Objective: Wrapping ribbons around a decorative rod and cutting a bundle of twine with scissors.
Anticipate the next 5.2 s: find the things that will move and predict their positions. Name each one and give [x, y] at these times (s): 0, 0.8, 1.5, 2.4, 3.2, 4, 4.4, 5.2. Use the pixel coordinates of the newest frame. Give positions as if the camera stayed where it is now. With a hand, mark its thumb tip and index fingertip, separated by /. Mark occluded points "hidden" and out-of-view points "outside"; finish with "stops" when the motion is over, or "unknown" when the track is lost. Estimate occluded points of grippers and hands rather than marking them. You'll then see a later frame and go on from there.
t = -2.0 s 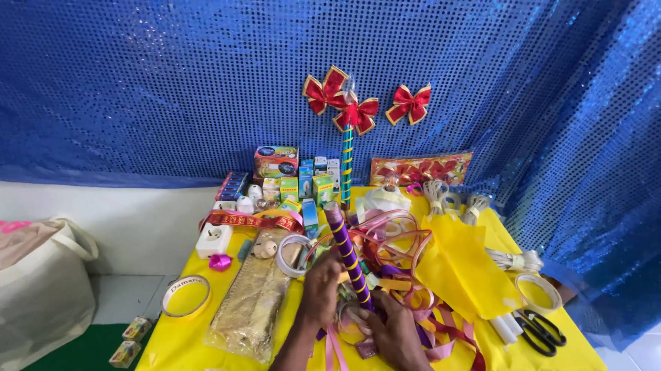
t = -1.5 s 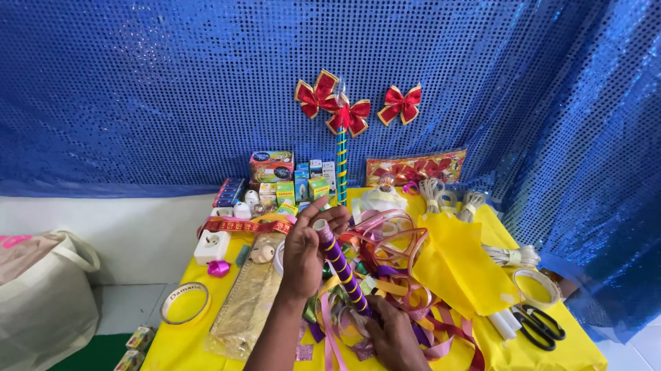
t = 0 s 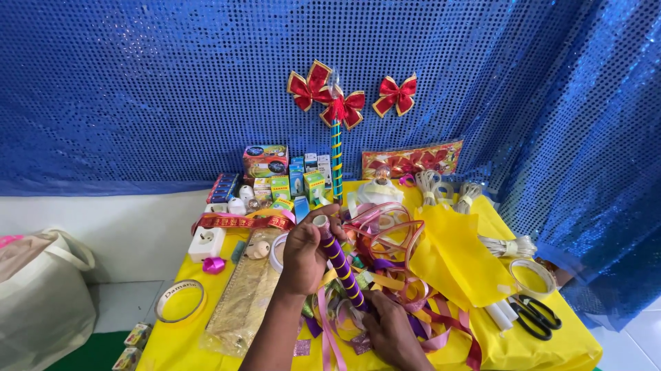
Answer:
purple rod wrapped with yellow ribbon: [342, 265] [346, 262] [343, 261] [313, 232] [374, 229] [434, 159] [428, 166] [409, 187]
looped red ribbon: [390, 237] [390, 237] [390, 237] [390, 237] [390, 237] [389, 233] [384, 237] [361, 220]
left hand: [312, 227]/[336, 209] [329, 230]/[344, 221] [329, 232]/[344, 214] [324, 237]/[304, 218] [373, 244]/[365, 213] [366, 215]/[359, 212] [364, 234]/[364, 227] [375, 228]/[378, 219]
right hand: [361, 316]/[357, 301] [363, 316]/[358, 303] [363, 315]/[357, 302] [378, 297]/[375, 287] [366, 251]/[368, 237] [413, 179]/[419, 165] [409, 182]/[414, 171] [394, 207]/[399, 194]

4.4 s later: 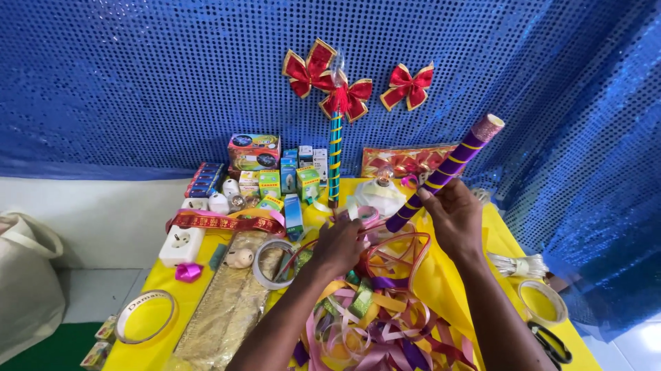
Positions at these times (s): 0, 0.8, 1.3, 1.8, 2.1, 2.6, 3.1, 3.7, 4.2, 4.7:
purple rod wrapped with yellow ribbon: [444, 175] [421, 201] [384, 239] [313, 285] [312, 298] [310, 297] [311, 292] [310, 295] [311, 295] [318, 301]
silvery twine bundle with tape band: [478, 211] [478, 211] [478, 211] [478, 211] [478, 211] [478, 211] [478, 211] [478, 205] [518, 161] [404, 310]
looped red ribbon: [384, 247] [362, 234] [380, 250] stops
left hand: [362, 243]/[362, 234] [380, 248]/[382, 235] [376, 312]/[377, 283] [335, 339]/[316, 301] [327, 336]/[320, 315] [333, 335]/[326, 316] [334, 342]/[326, 314] [334, 346]/[324, 317] [335, 342]/[325, 313] [337, 350]/[335, 333]
right hand: [420, 193]/[426, 180] [402, 222]/[408, 207] [385, 276]/[389, 254] [387, 328]/[385, 322] [380, 327]/[376, 321] [485, 251]/[482, 246] [487, 221]/[480, 222] [464, 214]/[483, 213] [512, 201]/[515, 173] [392, 359]/[407, 306]

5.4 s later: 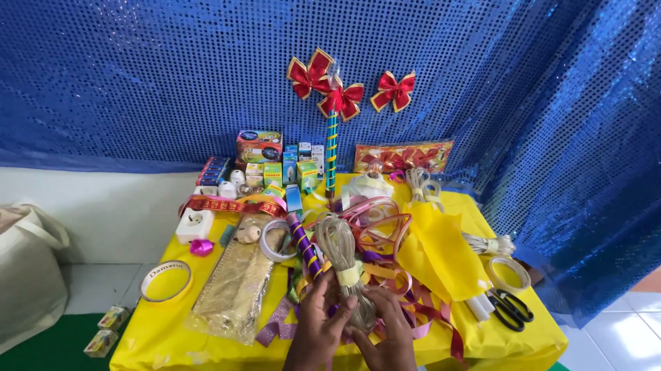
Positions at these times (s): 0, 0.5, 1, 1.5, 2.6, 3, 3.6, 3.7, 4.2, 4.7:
silvery twine bundle with tape band: [347, 275] [354, 300] [351, 299] [356, 305] [356, 294] [356, 293] [352, 299] [352, 299] [347, 303] [340, 298]
left hand: [359, 297]/[354, 267] [349, 309]/[355, 281] [347, 306]/[356, 286] [356, 310]/[353, 290] [356, 309]/[348, 286] [353, 309]/[345, 285] [343, 305]/[350, 282] [341, 304]/[349, 284] [335, 306]/[345, 284] [332, 307]/[329, 281]
right hand: [346, 326]/[363, 292] [366, 312]/[369, 296] [362, 317]/[361, 304] [359, 318]/[355, 294] [365, 319]/[364, 290] [356, 326]/[369, 291] [373, 316]/[372, 297] [371, 316]/[373, 297] [367, 318]/[366, 301] [445, 293]/[444, 286]

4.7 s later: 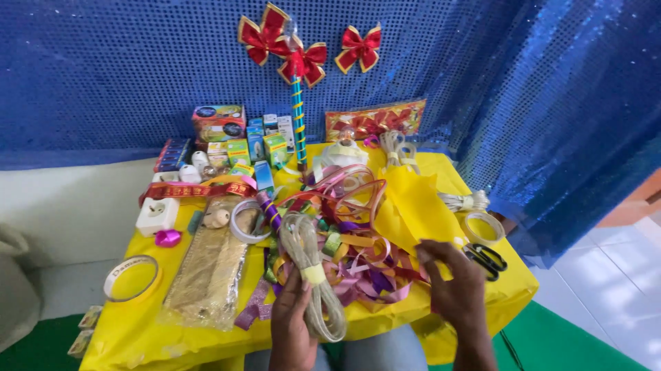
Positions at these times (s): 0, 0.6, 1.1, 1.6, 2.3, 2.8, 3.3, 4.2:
silvery twine bundle with tape band: [313, 275] [324, 278] [322, 280] [318, 285] [303, 270] [298, 267] [296, 272] [296, 280]
black-handled scissors: [483, 259] [476, 257] [485, 268] [493, 279] [475, 294] [425, 297] [366, 301] [385, 284]
left hand: [309, 283]/[305, 257] [309, 281]/[316, 259] [314, 282]/[327, 260] [309, 288]/[325, 273] [304, 284]/[306, 249] [314, 292]/[291, 246] [299, 286]/[290, 250] [289, 291]/[301, 269]
right hand: [420, 255]/[419, 248] [479, 264]/[477, 256] [501, 279]/[502, 272] [505, 287]/[505, 285] [476, 316]/[471, 301] unknown

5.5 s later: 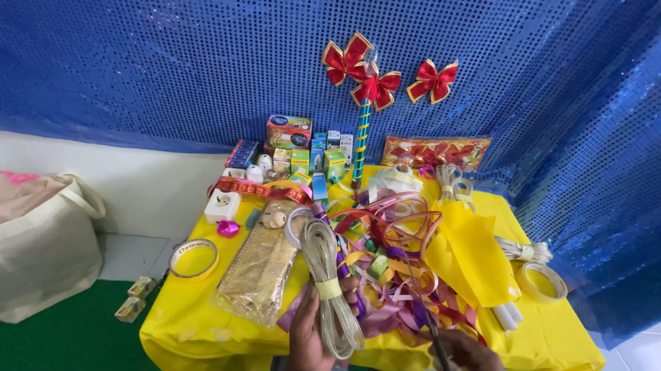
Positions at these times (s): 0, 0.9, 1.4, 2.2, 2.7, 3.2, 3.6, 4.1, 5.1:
silvery twine bundle with tape band: [328, 289] [364, 299] [365, 303] [366, 306] [369, 311] [372, 309] [356, 292] [364, 300] [364, 308]
black-handled scissors: [431, 328] [417, 289] [444, 309] stops
left hand: [314, 289]/[331, 267] [365, 317]/[361, 279] [371, 317]/[372, 276] [369, 319]/[363, 281] [368, 322]/[367, 281] [372, 317]/[366, 280] [351, 297]/[352, 265] [365, 309]/[358, 271] [364, 318]/[365, 277]
right hand: [438, 355]/[427, 334] [394, 310]/[393, 298] [375, 309]/[374, 296] [375, 317]/[380, 324] [379, 312]/[385, 307] [391, 304]/[390, 316] [378, 312]/[375, 322] [376, 303]/[376, 302] [395, 295]/[390, 289]

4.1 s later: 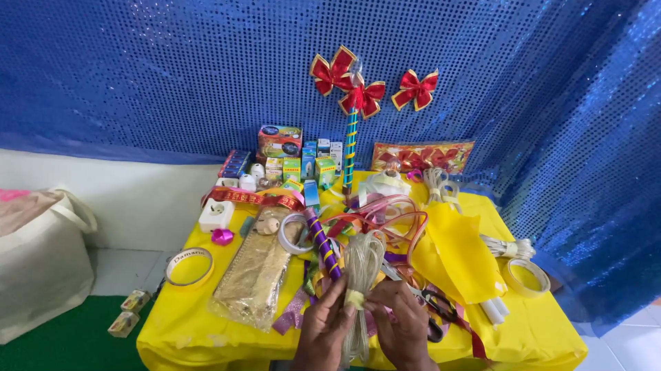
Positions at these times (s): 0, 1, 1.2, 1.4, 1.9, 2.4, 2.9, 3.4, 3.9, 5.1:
silvery twine bundle with tape band: [355, 299] [356, 307] [364, 305] [366, 304] [363, 320] [362, 323] [365, 327] [342, 298] [349, 301] [341, 299]
left hand: [356, 308]/[349, 272] [355, 316]/[356, 277] [370, 314]/[364, 278] [372, 304]/[372, 286] [367, 308]/[361, 283] [364, 305]/[363, 289] [360, 304]/[355, 278] [323, 285]/[304, 260] [343, 285]/[330, 271] [325, 291]/[316, 279]
right hand: [367, 301]/[366, 300] [385, 293]/[380, 288] [367, 296]/[371, 276] [361, 297]/[369, 281] [369, 292]/[371, 305] [362, 301]/[358, 284] [368, 294]/[365, 304] [362, 321]/[365, 305] [370, 312]/[367, 304] [350, 316]/[359, 309]

